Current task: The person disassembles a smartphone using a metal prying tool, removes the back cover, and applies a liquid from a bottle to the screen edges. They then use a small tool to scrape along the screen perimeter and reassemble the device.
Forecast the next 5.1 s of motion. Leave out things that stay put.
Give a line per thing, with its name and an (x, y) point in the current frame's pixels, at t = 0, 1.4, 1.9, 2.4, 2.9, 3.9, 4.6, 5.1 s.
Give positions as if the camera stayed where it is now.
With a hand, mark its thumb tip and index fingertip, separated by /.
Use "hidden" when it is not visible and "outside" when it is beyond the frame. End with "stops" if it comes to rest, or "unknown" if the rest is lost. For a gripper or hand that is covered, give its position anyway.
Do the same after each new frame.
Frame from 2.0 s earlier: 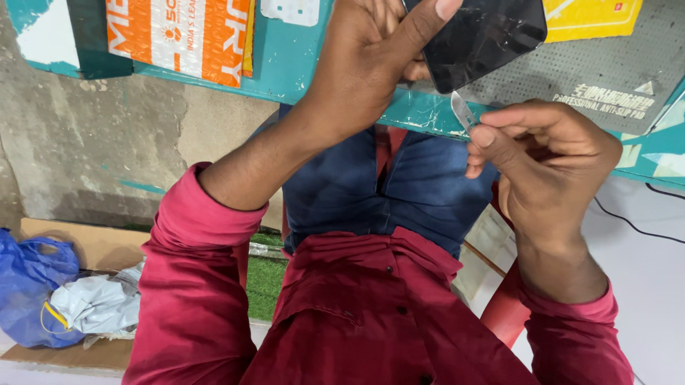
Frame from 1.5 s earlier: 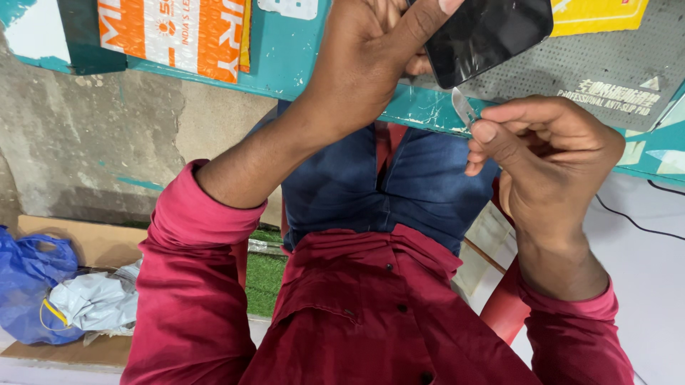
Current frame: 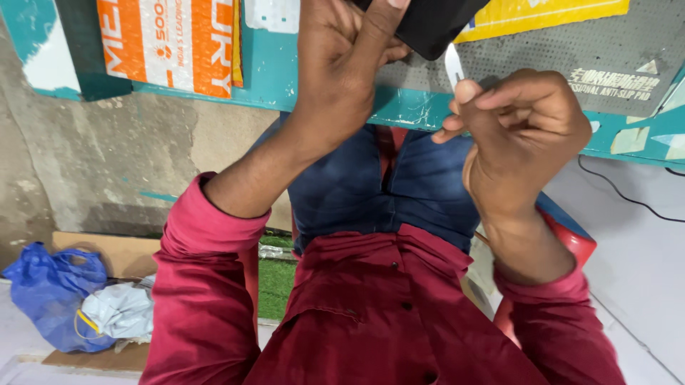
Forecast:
black smartphone: (431, 13) (419, 27) (428, 40) (429, 50) (424, 56) (445, 60) (450, 57) (439, 59)
small metal scalpel blade: (455, 68) (451, 64) (454, 78) (449, 88) (445, 88) (450, 103) (453, 101) (439, 106)
left hand: outside/(379, 23) outside (383, 19)/(389, 44) (391, 29)/(392, 49) (376, 30)/(380, 56) (390, 48)/(395, 67) (389, 41)/(403, 61) (382, 38)/(390, 59)
right hand: (470, 86)/(490, 101) (454, 81)/(466, 80) (466, 90)/(476, 79) (460, 93)/(468, 82) (459, 100)/(465, 90) (471, 131)/(477, 119) (475, 125)/(476, 116) (454, 118)/(461, 116)

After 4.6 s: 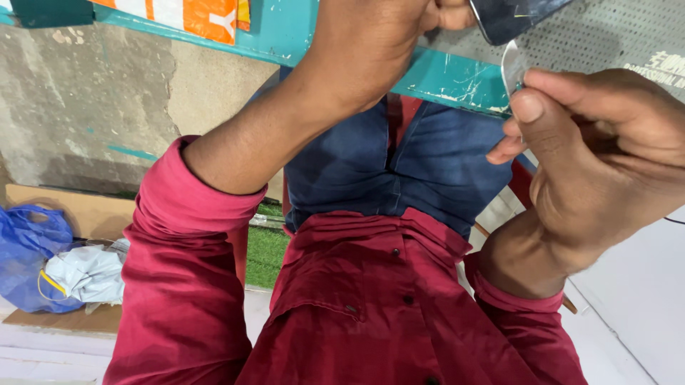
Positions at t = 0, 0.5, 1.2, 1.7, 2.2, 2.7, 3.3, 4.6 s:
black smartphone: (511, 14) (498, 14) (495, 11) (489, 10) (488, 10) outside outside (547, 118)
small metal scalpel blade: (514, 68) (498, 72) (500, 65) (496, 58) (498, 56) (517, 46) outside hidden
left hand: outside/(451, 15) outside/(438, 10) outside/(436, 23) outside/(454, 5) outside/(447, 13) outside outside (540, 81)/(565, 53)
right hand: (536, 99)/(541, 88) (514, 88)/(526, 87) (514, 71)/(526, 61) (516, 71)/(521, 63) (509, 68)/(522, 61) (535, 63)/(545, 61) (675, 21)/(675, 2) outside

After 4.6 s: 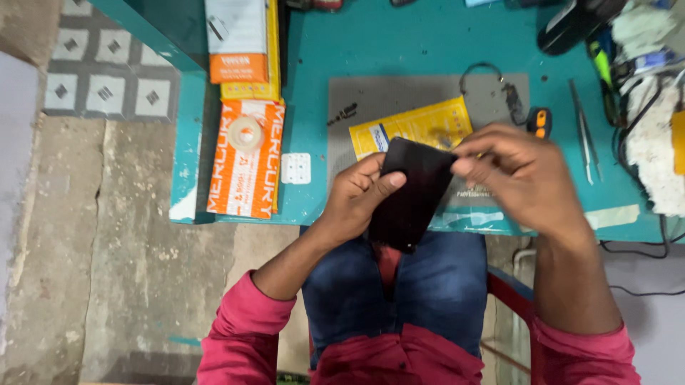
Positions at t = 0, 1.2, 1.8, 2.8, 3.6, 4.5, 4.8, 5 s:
black smartphone: (413, 192) (415, 176) (417, 179) (418, 176) stops
small metal scalpel blade: hidden hidden (461, 146) (465, 159) (460, 156) stops
left hand: (398, 178)/(412, 164) (398, 179)/(398, 158) (398, 180)/(397, 161) (408, 185)/(401, 160) (408, 185)/(400, 157) (409, 185)/(402, 159) (411, 185)/(400, 157) (414, 189)/(400, 160)
right hand: (459, 166)/(458, 156) (505, 133)/(508, 130) (470, 153)/(487, 149) (478, 168)/(485, 155) (462, 155)/(481, 154) stops

